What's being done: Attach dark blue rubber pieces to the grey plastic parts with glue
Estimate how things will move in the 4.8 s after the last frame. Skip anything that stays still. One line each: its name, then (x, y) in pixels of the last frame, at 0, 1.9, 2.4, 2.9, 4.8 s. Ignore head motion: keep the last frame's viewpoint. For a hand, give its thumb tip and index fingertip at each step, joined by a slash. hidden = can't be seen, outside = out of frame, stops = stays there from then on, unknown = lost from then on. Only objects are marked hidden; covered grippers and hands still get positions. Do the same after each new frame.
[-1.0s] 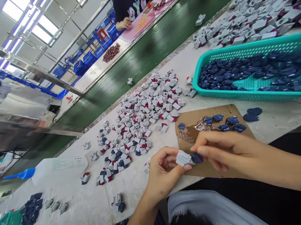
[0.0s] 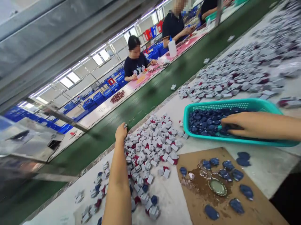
grey plastic part: (126, 127) outside outside outside hidden
left hand: (129, 123)/(126, 121) outside/(198, 222) outside/(208, 223) outside (136, 147)/(128, 136)

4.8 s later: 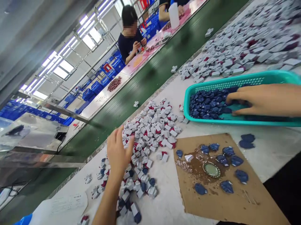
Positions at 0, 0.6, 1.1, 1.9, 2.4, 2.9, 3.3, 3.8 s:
grey plastic part: hidden (131, 106) (137, 169) (167, 187) (171, 191) (175, 191) (184, 196) (192, 202)
dark blue rubber piece: hidden hidden (220, 163) (215, 168) (213, 168) (211, 168) (208, 178) (204, 198)
left hand: (133, 136)/(124, 126) (133, 105)/(132, 106) (137, 169)/(140, 165) (165, 187)/(172, 180) (171, 192)/(170, 181) (181, 196)/(176, 185) (191, 201)/(183, 189) (203, 209)/(191, 195)
right hand: (229, 110)/(229, 104) (233, 106)/(231, 106) (220, 169)/(213, 166) (217, 170)/(202, 161) unknown

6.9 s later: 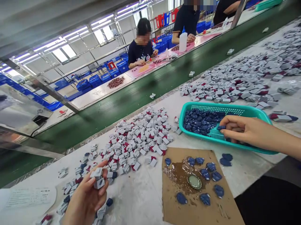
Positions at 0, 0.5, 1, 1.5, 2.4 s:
grey plastic part: (98, 178) (143, 178) (145, 178) (155, 185) (159, 199)
dark blue rubber piece: hidden hidden hidden (208, 172) (191, 180)
left hand: (101, 178)/(105, 161) (143, 174)/(148, 165) (145, 174)/(150, 166) (159, 186)/(159, 170) (164, 209)/(160, 190)
right hand: (218, 130)/(220, 130) (214, 132)/(213, 131) (218, 130)/(216, 131) (210, 170)/(202, 163) (196, 180)/(196, 184)

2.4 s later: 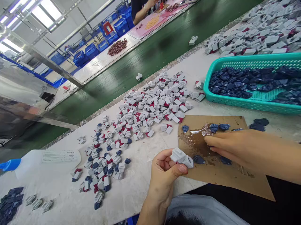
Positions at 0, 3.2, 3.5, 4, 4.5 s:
grey plastic part: hidden (111, 97) (145, 135) (185, 156) (188, 161)
dark blue rubber piece: hidden hidden (270, 80) (218, 143) (217, 149)
left hand: (190, 166)/(181, 152) (115, 97)/(111, 101) (147, 133)/(149, 133) (199, 161)/(189, 153) (204, 168)/(191, 159)
right hand: (216, 144)/(215, 148) (245, 94)/(239, 94) (261, 89)/(255, 86) (217, 147)/(229, 154) (217, 151)/(220, 152)

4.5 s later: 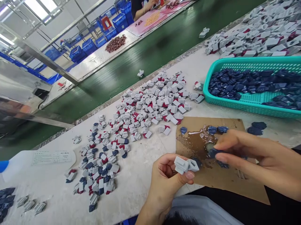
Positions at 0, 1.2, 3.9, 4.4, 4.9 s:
dark blue rubber piece: (215, 153) (197, 161) hidden hidden hidden
grey plastic part: hidden hidden (105, 98) (103, 110) (174, 175)
dark blue rubber piece: hidden hidden (226, 146) (212, 146) (212, 155)
left hand: (202, 174)/(189, 163) (200, 170)/(189, 164) (107, 96)/(104, 90) (112, 116)/(110, 111) (190, 182)/(176, 171)
right hand: (215, 156)/(218, 155) (194, 162)/(200, 167) (234, 144)/(218, 139) (217, 148)/(220, 155) (219, 159)/(213, 156)

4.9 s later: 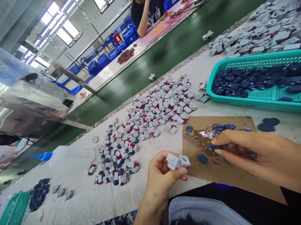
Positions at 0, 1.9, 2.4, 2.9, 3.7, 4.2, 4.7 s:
grey plastic part: hidden (129, 84) (146, 136) (176, 140) (176, 142) (175, 144) (195, 154)
dark blue rubber piece: hidden hidden (243, 72) (230, 140) (224, 144) (220, 145) (214, 149)
left hand: (191, 167)/(180, 159) (132, 84)/(130, 85) (147, 131)/(146, 134) (180, 144)/(173, 134) (178, 143)/(172, 137) (180, 146)/(172, 140) (202, 160)/(192, 146)
right hand: (220, 149)/(218, 150) (227, 87)/(219, 88) (240, 76)/(234, 78) (234, 137)/(220, 137) (237, 150)/(223, 142) (235, 147)/(219, 148) (215, 148)/(216, 145)

